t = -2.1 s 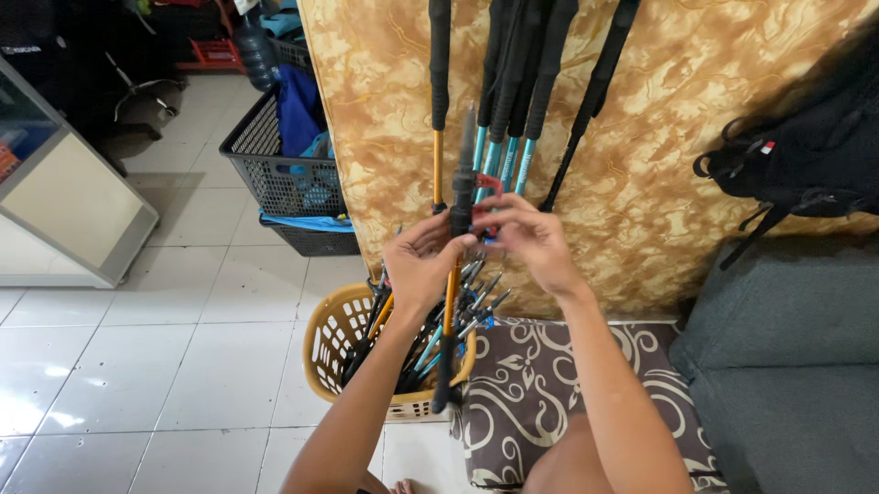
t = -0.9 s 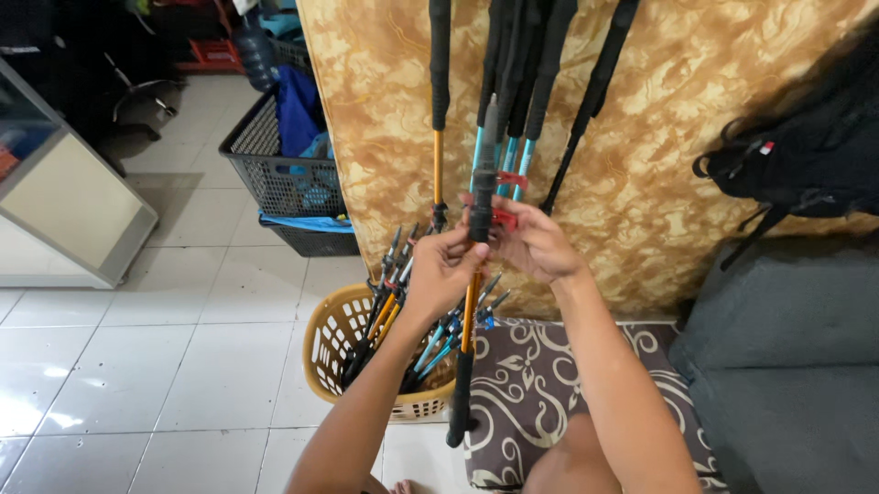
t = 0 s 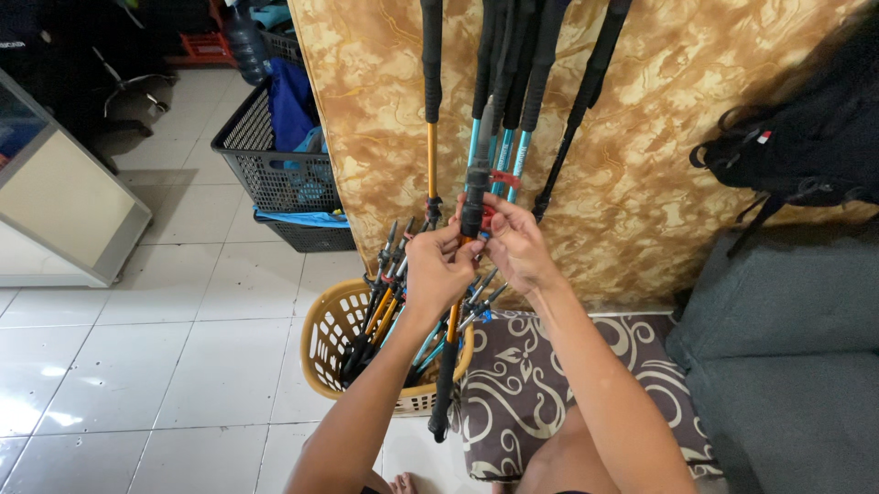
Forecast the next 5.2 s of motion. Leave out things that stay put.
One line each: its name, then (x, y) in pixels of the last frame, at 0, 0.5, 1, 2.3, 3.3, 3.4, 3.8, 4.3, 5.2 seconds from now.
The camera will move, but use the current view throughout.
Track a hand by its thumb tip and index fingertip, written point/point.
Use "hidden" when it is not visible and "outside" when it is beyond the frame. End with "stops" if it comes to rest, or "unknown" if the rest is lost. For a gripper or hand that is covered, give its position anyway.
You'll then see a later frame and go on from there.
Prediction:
left hand: (477, 241)/(484, 231) (479, 237)/(485, 228) (470, 242)/(473, 234) (458, 255)/(463, 212) (468, 233)/(447, 194) (471, 239)/(452, 199) (470, 232)/(448, 196) (478, 244)/(453, 205) (478, 250)/(457, 210)
right hand: (491, 211)/(468, 193) (486, 208)/(468, 191) (475, 203)/(463, 190) (471, 215)/(490, 181) (477, 195)/(474, 195) (487, 194)/(476, 197) (484, 193)/(472, 193) (488, 189)/(479, 205) (493, 196)/(484, 206)

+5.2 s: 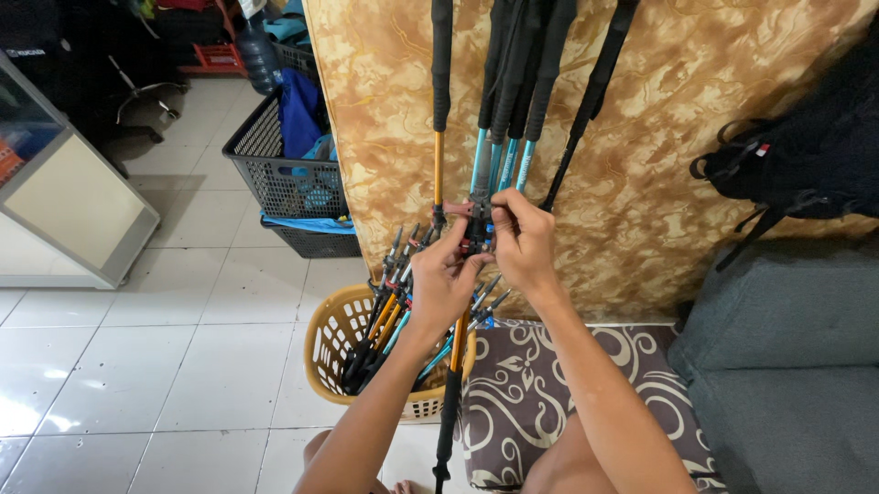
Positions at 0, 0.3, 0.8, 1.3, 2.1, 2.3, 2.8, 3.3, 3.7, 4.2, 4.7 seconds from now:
orange trekking pole with black grip and red locks: (464, 302) (472, 297) (468, 289) (481, 293) (473, 298) (463, 297) (455, 298) (467, 299) (462, 300) (456, 299) (460, 292)
left hand: (485, 252)/(464, 214) (496, 259)/(473, 205) (474, 253)/(481, 222) (488, 259)/(477, 208) (489, 258)/(482, 216) (501, 262)/(464, 190) (470, 247)/(465, 200) (474, 239)/(466, 191) (472, 247)/(481, 257) (463, 244)/(484, 248) (457, 238)/(479, 217)
right hand: (500, 200)/(491, 210) (510, 201)/(496, 208) (501, 205)/(480, 174) (514, 198)/(482, 180) (500, 190)/(485, 177) (473, 213)/(499, 186) (490, 195)/(486, 196) (489, 203)/(491, 206) (448, 215)/(462, 217) (450, 219)/(463, 222) (496, 200)/(490, 222)

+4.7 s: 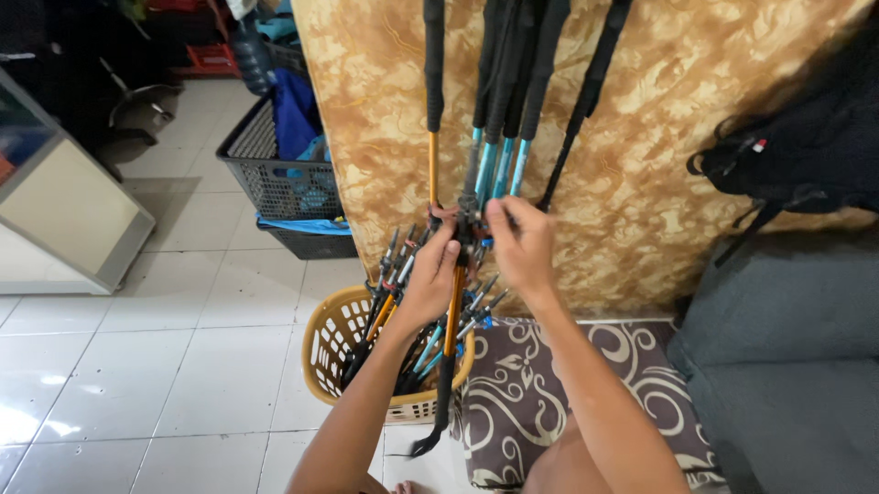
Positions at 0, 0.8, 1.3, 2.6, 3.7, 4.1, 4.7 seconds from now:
left hand: (452, 240)/(474, 218) (457, 245)/(478, 244) (455, 242)/(478, 227) (474, 260)/(470, 208) (465, 244)/(472, 216) (467, 243)/(475, 229) (472, 248)/(467, 206)
right hand: (491, 201)/(485, 224) (488, 210)/(482, 218) (487, 209)/(480, 222) (485, 213)/(485, 187) (470, 209)/(469, 208) (489, 205)/(475, 214) (494, 202)/(481, 219)

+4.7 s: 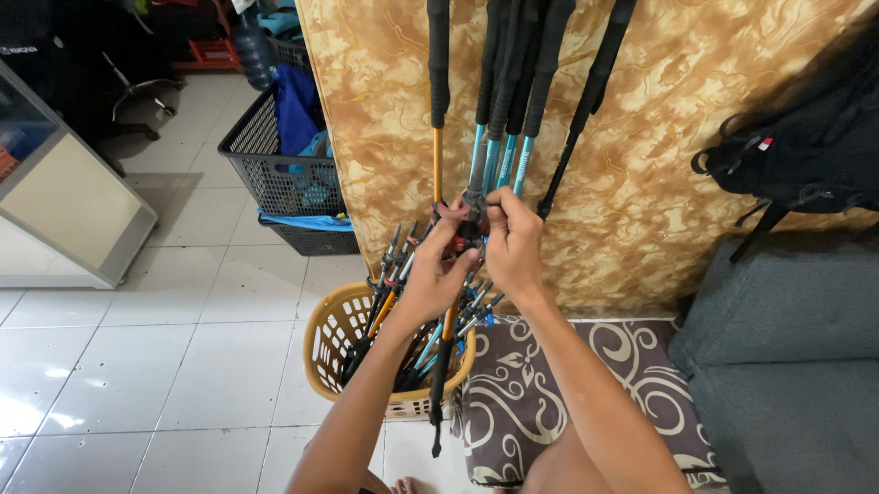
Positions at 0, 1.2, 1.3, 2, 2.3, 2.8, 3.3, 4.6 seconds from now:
orange trekking pole with black grip and red locks: (455, 299) (466, 299) (466, 298) (455, 300) (445, 277) (422, 237) (469, 244) (447, 313)
left hand: (475, 246)/(471, 204) (485, 252)/(463, 189) (487, 252)/(464, 189) (487, 258)/(466, 192) (449, 225)/(407, 167) (417, 249)/(444, 226) (432, 280)/(436, 242) (449, 283)/(463, 278)
right hand: (498, 200)/(484, 217) (490, 206)/(476, 176) (487, 209)/(479, 180) (472, 203)/(473, 181) (442, 249)/(437, 218) (442, 245)/(426, 242) (468, 241)/(457, 244) (455, 247)/(448, 224)

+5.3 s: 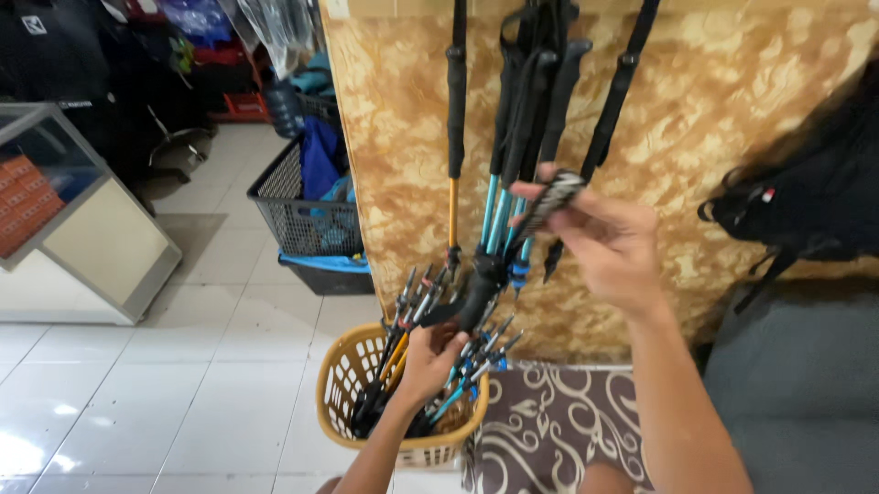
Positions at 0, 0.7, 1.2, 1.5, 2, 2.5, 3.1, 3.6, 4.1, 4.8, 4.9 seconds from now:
orange trekking pole with black grip and red locks: (450, 336) (482, 152) (444, 145) (445, 143) (463, 157) (454, 197) stops
black and silver trekking pole with red locks: hidden hidden hidden hidden hidden hidden (424, 340) (421, 339) (389, 332) (456, 333) (462, 331)
left hand: (473, 335)/(470, 319) (438, 239)/(438, 231) (443, 182)/(443, 172) (441, 174)/(442, 165) (438, 170)/(435, 155) (427, 259)/(426, 247) (417, 359)/(419, 355) (413, 353)/(415, 350) (402, 348)/(380, 330) (459, 348)/(462, 339) (471, 337)/(468, 321)
right hand: (547, 216)/(542, 171) outside outside outside (455, 40)/(461, 19) (450, 318)/(452, 310) (424, 300)/(436, 305) (427, 306)/(437, 315) (385, 303)/(393, 295) (474, 278)/(467, 259) (465, 283)/(468, 270)

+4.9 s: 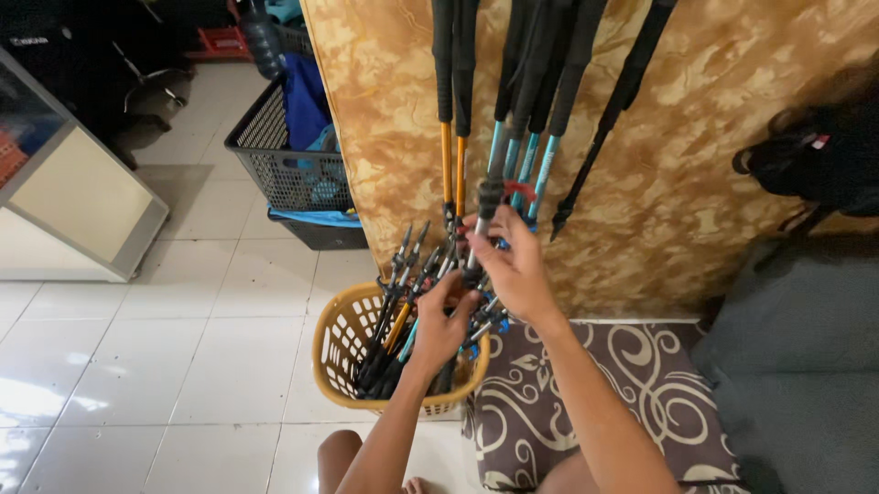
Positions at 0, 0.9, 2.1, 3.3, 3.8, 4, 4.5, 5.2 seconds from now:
black and silver trekking pole with red locks: (467, 285) (474, 293) (473, 295) (469, 303) (469, 304) (467, 304) (451, 294) (459, 288)
left hand: (477, 291)/(473, 274) (462, 290)/(489, 276) (486, 299)/(472, 266) (492, 296)/(473, 268) (483, 296)/(466, 266) (484, 306)/(469, 275) (475, 283)/(450, 247) (464, 268)/(450, 235)
right hand: (471, 234)/(475, 218) (466, 287)/(479, 271) (485, 263)/(488, 249) (481, 247)/(477, 235) (477, 231)/(478, 217) (474, 243)/(474, 226) (479, 248)/(470, 226) (464, 264)/(472, 255)

